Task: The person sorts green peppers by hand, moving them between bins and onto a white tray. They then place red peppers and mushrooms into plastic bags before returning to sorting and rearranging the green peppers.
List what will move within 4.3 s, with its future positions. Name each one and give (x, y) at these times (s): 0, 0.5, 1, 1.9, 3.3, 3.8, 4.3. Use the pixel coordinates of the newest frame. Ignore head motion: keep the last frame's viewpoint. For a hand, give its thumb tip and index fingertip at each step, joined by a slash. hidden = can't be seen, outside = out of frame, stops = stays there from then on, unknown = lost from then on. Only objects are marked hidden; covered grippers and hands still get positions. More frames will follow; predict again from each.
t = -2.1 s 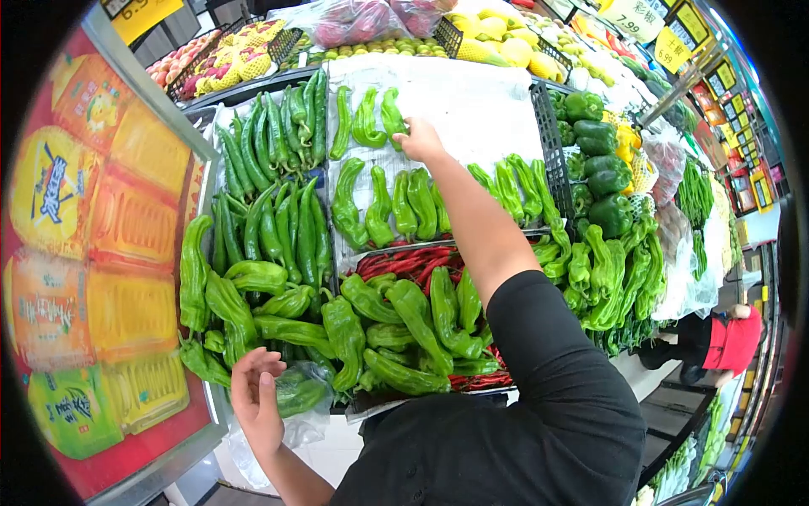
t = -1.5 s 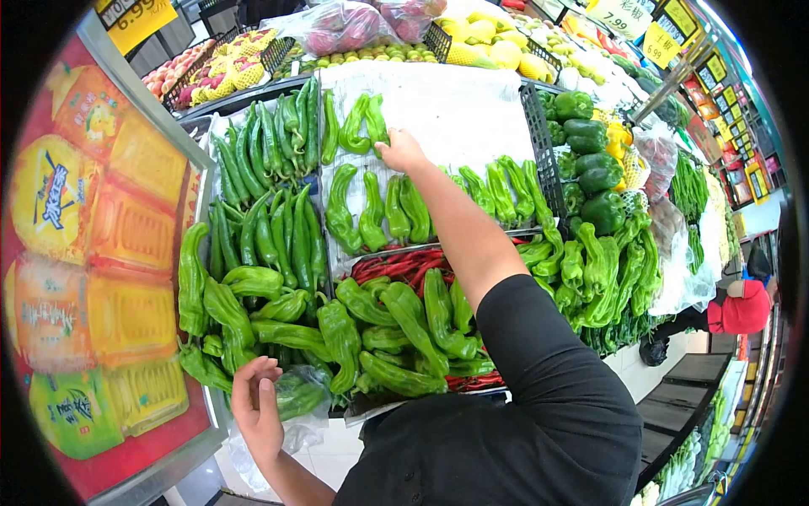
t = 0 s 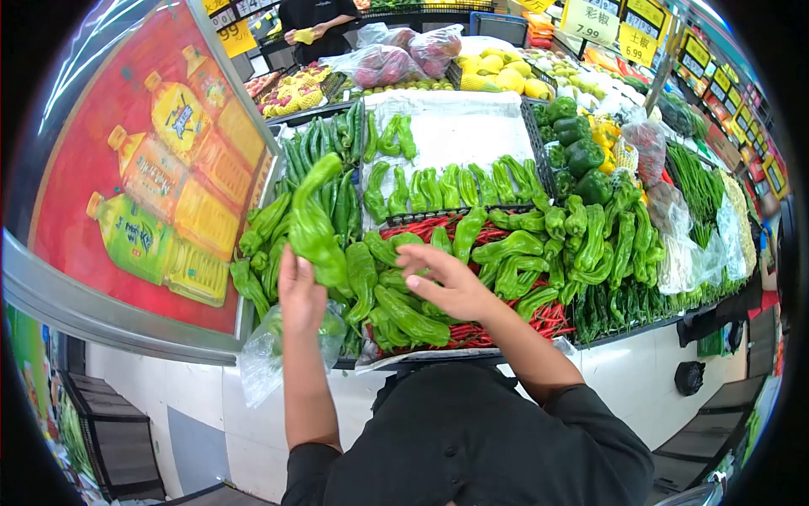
large hooked green pepper: (313, 225) (433, 204) (442, 127) (424, 132) stops
curved green pepper: (300, 223) (300, 223) (300, 223) (300, 223) (300, 223) (307, 225) (289, 207)
left hand: (301, 255)/(301, 231) (423, 275)/(413, 239) (348, 274)/(348, 255) (361, 268)/(363, 252) (278, 244)/(277, 234) (292, 233)/(304, 209) (272, 215)/(284, 182)
right hand: (410, 282)/(401, 252) (415, 256)/(419, 227) (434, 134)/(443, 136) (422, 139)/(435, 140) (422, 143)/(448, 124) (447, 170)/(460, 141) (480, 219)/(477, 199)

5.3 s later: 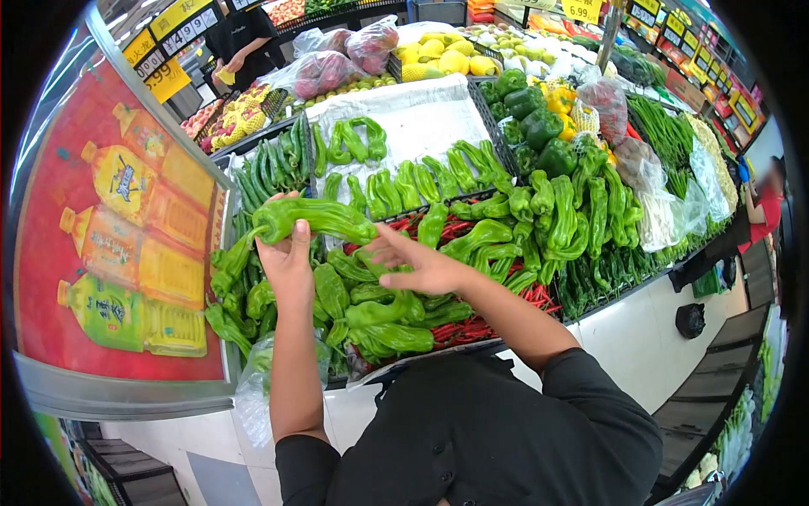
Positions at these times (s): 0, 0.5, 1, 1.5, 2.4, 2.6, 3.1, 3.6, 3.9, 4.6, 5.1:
curved green pepper: (313, 219) (384, 190) (413, 112) (396, 211) (393, 211) (413, 112) (392, 126) stops
left hand: (303, 220)/(282, 198) (359, 294)/(340, 268) (385, 359)/(383, 339) (373, 330)/(360, 297) (367, 268)/(359, 247) (355, 278)/(345, 258) (346, 279)/(339, 261) (346, 283)/(339, 265) (341, 282)/(336, 266) (380, 372)/(378, 345) (384, 368)/(380, 347)
right hand: (381, 278)/(373, 225) (405, 205)/(397, 191) (426, 111)/(429, 107) (402, 208)/(396, 191) (391, 221)/(394, 206) (408, 123)/(420, 125) (391, 134)/(402, 133) (395, 139)/(402, 127) (394, 140)/(402, 131) (413, 124)/(412, 113) (409, 262)/(399, 252)

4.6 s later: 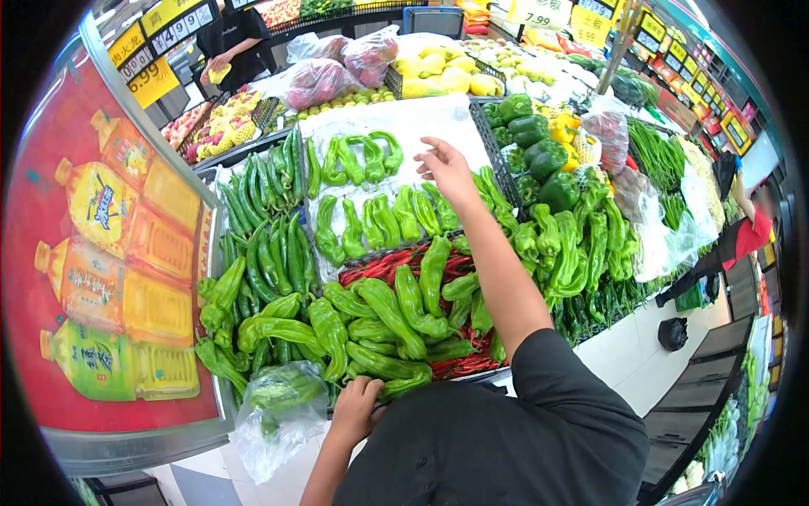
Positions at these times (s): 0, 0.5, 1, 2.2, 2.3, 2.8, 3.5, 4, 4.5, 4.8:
twisted green pepper: (404, 386) (403, 383) (371, 328) (418, 134) (413, 135) (410, 144) stops
left hand: (382, 409)/(381, 384) (387, 406)/(384, 387) (386, 360)/(376, 340) (347, 274)/(349, 261) (348, 272)/(350, 259) (337, 274)/(340, 265) (356, 222)/(341, 210) (363, 228)/(343, 229) (358, 222)/(341, 221) (303, 238)/(286, 230)
right hand: (423, 155)/(421, 141) (421, 311)/(410, 300) (407, 377)/(395, 337) (414, 144)/(418, 140) (411, 148)/(414, 143) (414, 160)/(418, 153) (395, 198)/(396, 179) (384, 227)/(393, 200) (381, 219)/(390, 196) (383, 212)/(384, 180)

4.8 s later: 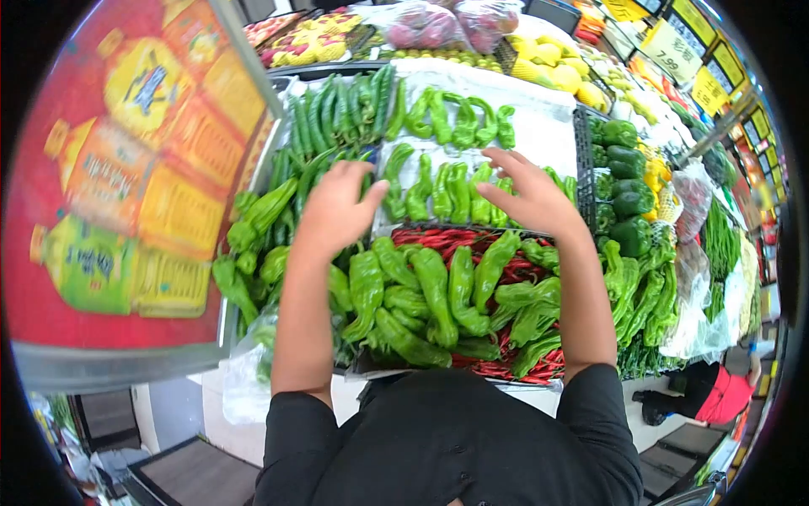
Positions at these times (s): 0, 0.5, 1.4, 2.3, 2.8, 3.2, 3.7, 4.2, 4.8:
long light green pepper: (269, 206) (274, 200) (560, 148) (522, 118) (524, 126) stops
long wrinkled green pepper: (336, 285) (336, 285) (336, 285) (336, 285) (336, 285) (330, 284) (320, 297) (498, 367) (610, 172)
left hand: (378, 185)/(360, 169) (266, 226)/(252, 201) (458, 289)/(467, 249) (341, 276)/(343, 247) (271, 252)/(268, 234) (299, 281)/(307, 251) (281, 277)/(292, 255) (449, 342)/(473, 323) (426, 298)/(438, 264)
right hand: (480, 191)/(487, 156) (473, 372)/(462, 339) (548, 179)/(561, 159) (513, 133)/(529, 127) (527, 128)/(544, 123) (578, 106)/(568, 84) (651, 335)/(642, 268) (489, 363)/(478, 306) (614, 176)/(617, 151)

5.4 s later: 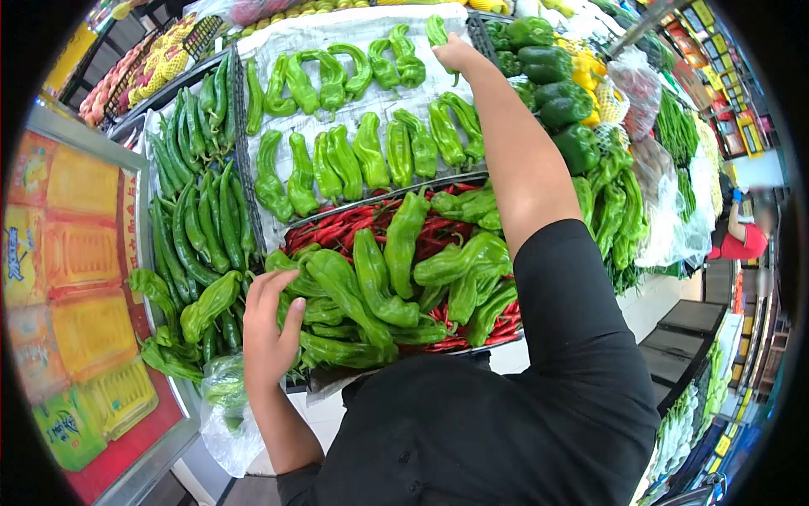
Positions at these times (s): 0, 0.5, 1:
long wrinkled green pepper: (439, 37) (428, 49) (427, 44)
left hand: (298, 303)/(293, 275) (297, 292)/(293, 266) (278, 303)/(271, 280)

